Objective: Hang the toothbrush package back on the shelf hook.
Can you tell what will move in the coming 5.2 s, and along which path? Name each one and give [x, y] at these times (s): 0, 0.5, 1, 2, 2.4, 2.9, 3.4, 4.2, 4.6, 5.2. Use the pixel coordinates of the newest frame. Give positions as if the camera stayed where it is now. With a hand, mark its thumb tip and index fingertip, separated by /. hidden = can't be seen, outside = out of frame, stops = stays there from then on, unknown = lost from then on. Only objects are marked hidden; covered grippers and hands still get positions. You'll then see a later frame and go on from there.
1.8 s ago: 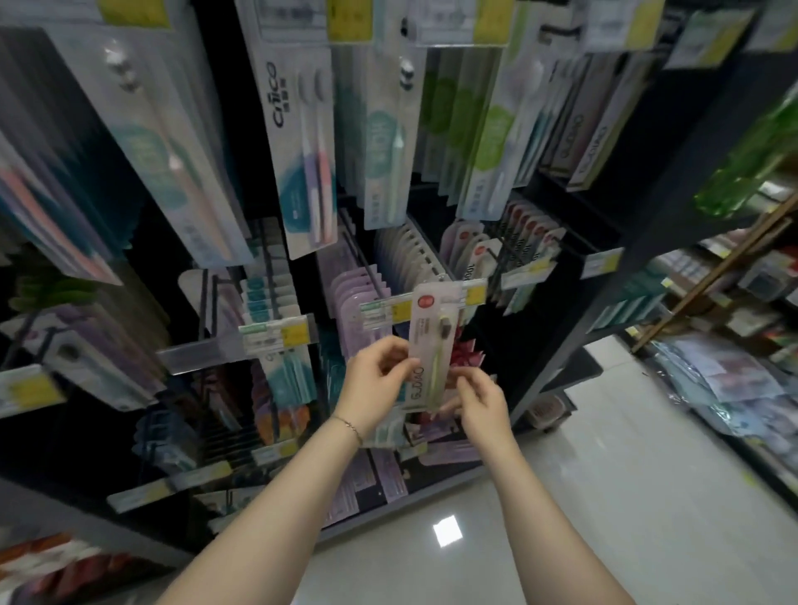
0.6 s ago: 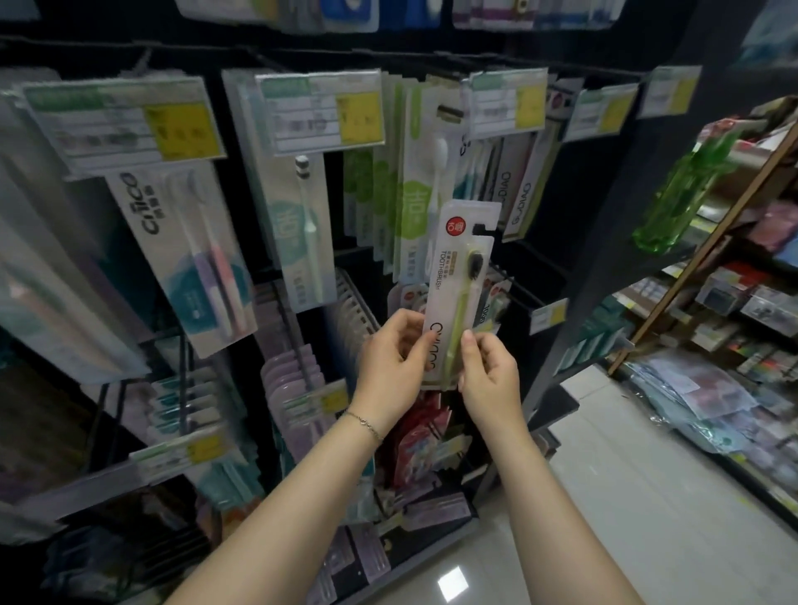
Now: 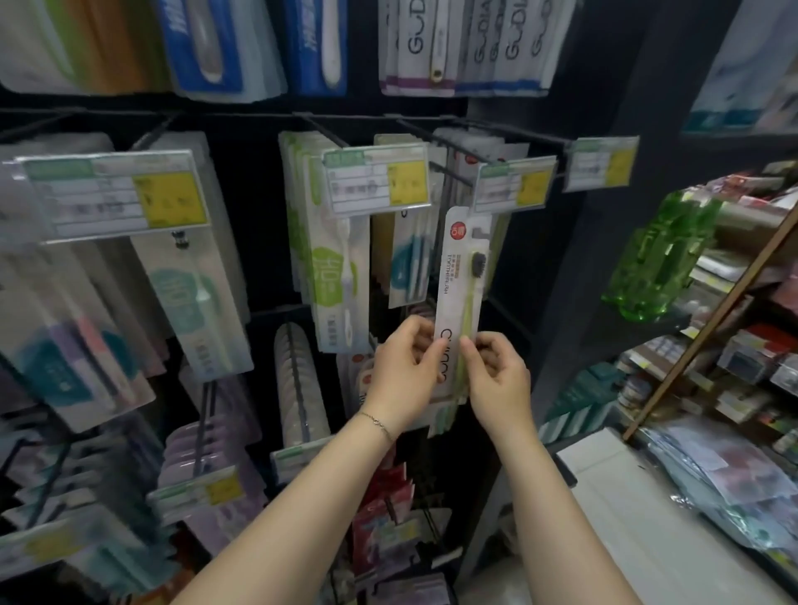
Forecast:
GUDIAO green toothbrush package: [463, 299] [491, 265] [507, 240] [502, 241] stops
Cnice blue and white toothbrush twin pack: [413, 243] [413, 243] [413, 243] [413, 243] [413, 243] [415, 233] [421, 232] [423, 277] [407, 308] [328, 377]
left hand: [446, 334]/[446, 336] [486, 288]/[489, 291] [499, 266]/[498, 265] [498, 271]/[497, 273] [444, 276]/[437, 269] [406, 268]/[395, 246] [405, 257]/[410, 264] [416, 292]/[417, 295] [391, 332]/[394, 336] [303, 406]/[309, 407]
right hand: [461, 338]/[459, 347] [502, 290]/[497, 294] [518, 268]/[508, 284] [513, 275]/[513, 280] [475, 277]/[467, 280] [423, 259]/[419, 238] [434, 248]/[432, 242] [439, 276]/[440, 276] [424, 316]/[427, 320] [349, 391]/[355, 393]

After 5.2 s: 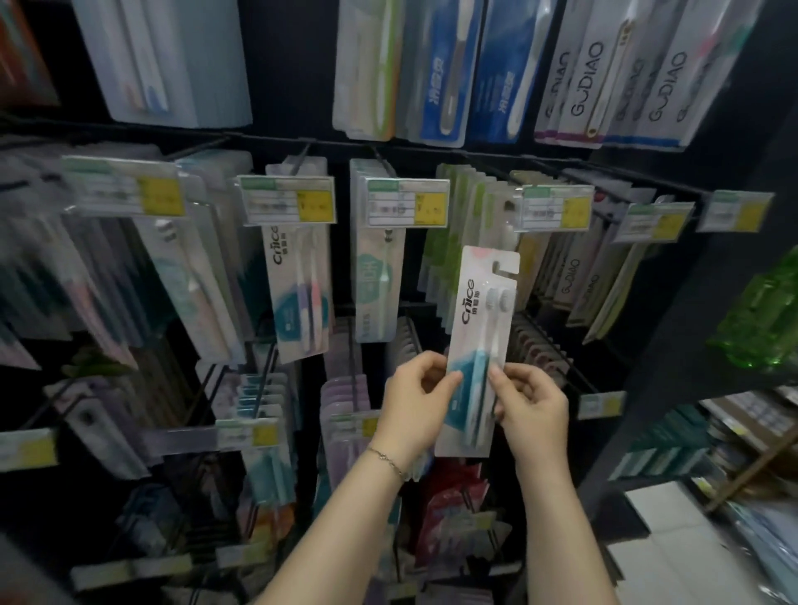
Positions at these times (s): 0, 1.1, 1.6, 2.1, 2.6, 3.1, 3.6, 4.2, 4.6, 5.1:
Cnice blue and white toothbrush twin pack: [476, 352] [176, 359] [49, 355] outside outside outside outside stops
left hand: [457, 369]/[461, 371] [163, 390]/[168, 388] [42, 388]/[49, 384] outside outside outside outside [14, 475]/[29, 459] [45, 487]/[57, 464] [81, 448]/[79, 418]
right hand: [491, 366]/[494, 369] [203, 375]/[214, 374] [82, 367]/[90, 369] outside outside outside [24, 374]/[39, 372] [87, 445]/[92, 441] [97, 483]/[105, 481] [110, 456]/[131, 426]

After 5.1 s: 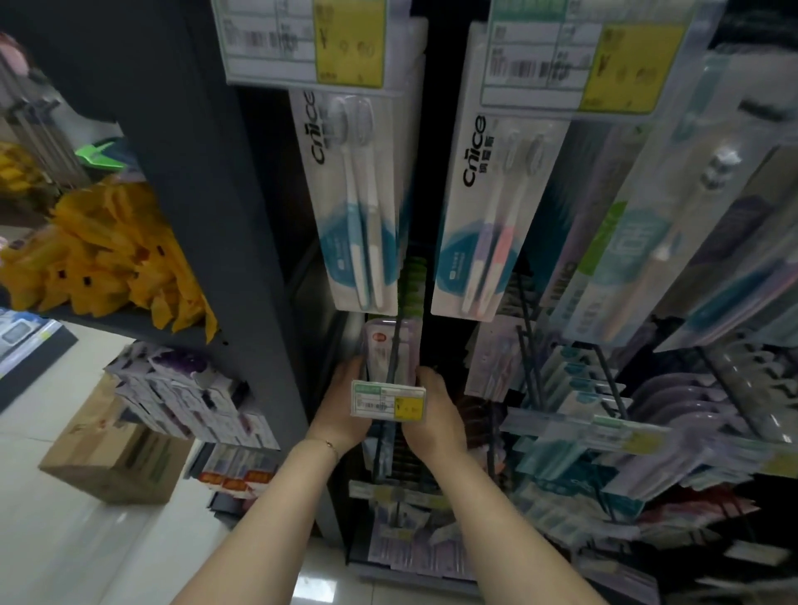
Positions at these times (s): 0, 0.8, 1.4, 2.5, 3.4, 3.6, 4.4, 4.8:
GUDIAO light blue toothbrush package: [388, 368] [386, 381] [393, 377] [381, 407] [427, 481] [449, 464] [790, 424] outside
left hand: [386, 388]/[372, 354] [379, 375]/[371, 380] [386, 384]/[377, 383] [378, 401]/[377, 403] [414, 493]/[419, 474] [435, 480]/[434, 469] outside outside
right hand: [403, 399]/[413, 369] [400, 391]/[396, 383] [405, 389]/[399, 387] [393, 410]/[397, 386] [449, 480]/[436, 496] [476, 472]/[460, 482] outside outside

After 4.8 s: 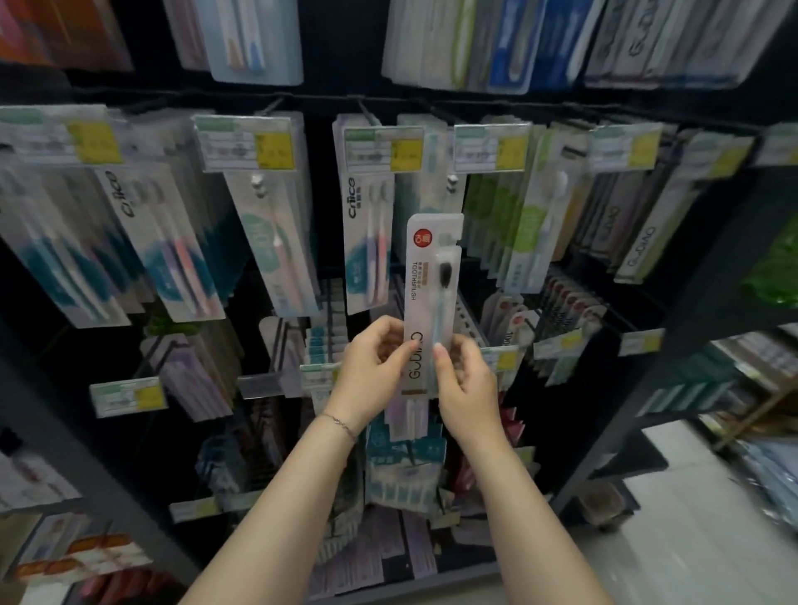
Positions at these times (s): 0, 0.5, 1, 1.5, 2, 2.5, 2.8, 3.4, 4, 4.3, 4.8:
GUDIAO light blue toothbrush package: [430, 306] [480, 310] [567, 315] [612, 352] [598, 394] [596, 373] [598, 369] [595, 367] [586, 345] stops
left hand: [415, 339]/[419, 335] [466, 339]/[470, 337] [556, 320]/[561, 320] [610, 355]/[613, 360] [599, 396]/[597, 385] [591, 371]/[593, 368] [592, 367]/[593, 359] [591, 365]/[591, 365] [563, 390]/[559, 382] [533, 402]/[530, 392] [514, 375]/[496, 345]
right hand: [436, 345]/[434, 341] [483, 336]/[484, 333] [575, 338]/[570, 336] [615, 371]/[609, 362] [608, 407]/[601, 398] [604, 381]/[601, 382] [605, 377]/[603, 381] [602, 373]/[597, 376] [582, 385]/[581, 381] [557, 390]/[554, 385] [535, 367]/[532, 349]

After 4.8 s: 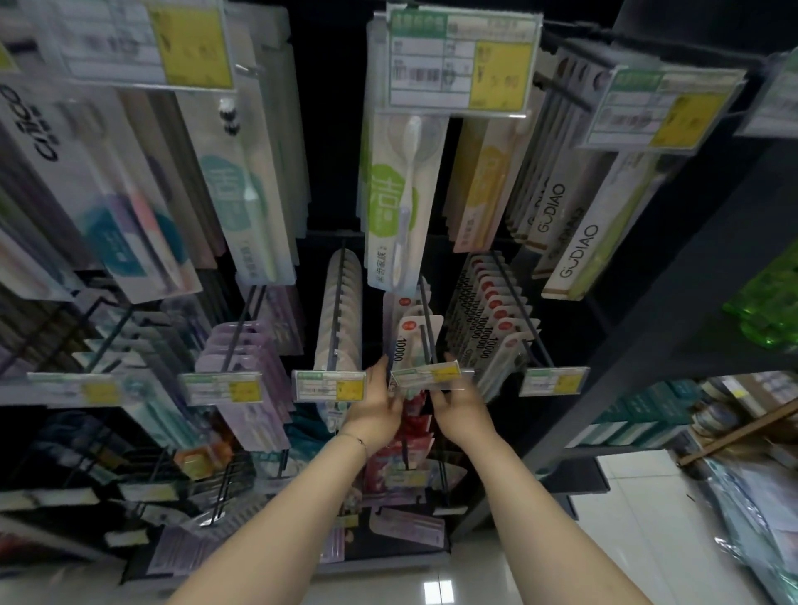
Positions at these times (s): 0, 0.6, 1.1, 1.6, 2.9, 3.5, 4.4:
GUDIAO light blue toothbrush package: [503, 362] [503, 362] [499, 371] [501, 382] [480, 437] [495, 404] [592, 263]
left hand: [400, 392]/[389, 350] [406, 384]/[397, 364] [480, 393]/[478, 374] [488, 370]/[482, 376] [468, 428]/[460, 430] [479, 393]/[480, 401] [571, 255]/[580, 258]
right hand: [431, 384]/[439, 359] [434, 385]/[438, 367] [508, 390]/[512, 382] [511, 391]/[513, 379] [490, 431]/[489, 423] [524, 429]/[531, 416] [547, 327]/[594, 297]

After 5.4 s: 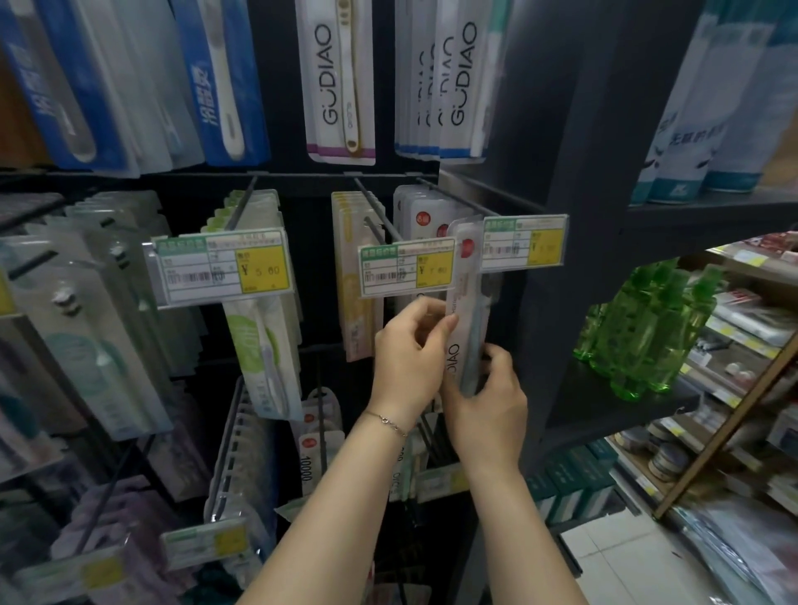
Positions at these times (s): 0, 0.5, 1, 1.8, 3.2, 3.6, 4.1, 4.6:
GUDIAO light blue toothbrush package: [463, 312] [461, 310] [459, 305] [444, 321] stops
clear price tag holder with yellow label: [315, 502] [315, 502] [315, 502] [315, 502] [315, 502] [310, 501] [330, 505] [348, 507]
left hand: [453, 314]/[460, 315] [450, 304]/[450, 308] [444, 304]/[447, 303] [407, 352]/[403, 342] [312, 590]/[313, 587] [319, 576]/[321, 562] [314, 565]/[317, 547] [317, 539]/[323, 516]
right hand: [439, 360]/[475, 344] [435, 355]/[466, 337] [435, 354]/[465, 338] [421, 400]/[450, 387] [368, 525]/[374, 508] [317, 479]/[325, 466] [353, 490]/[352, 482] [373, 518]/[380, 488]

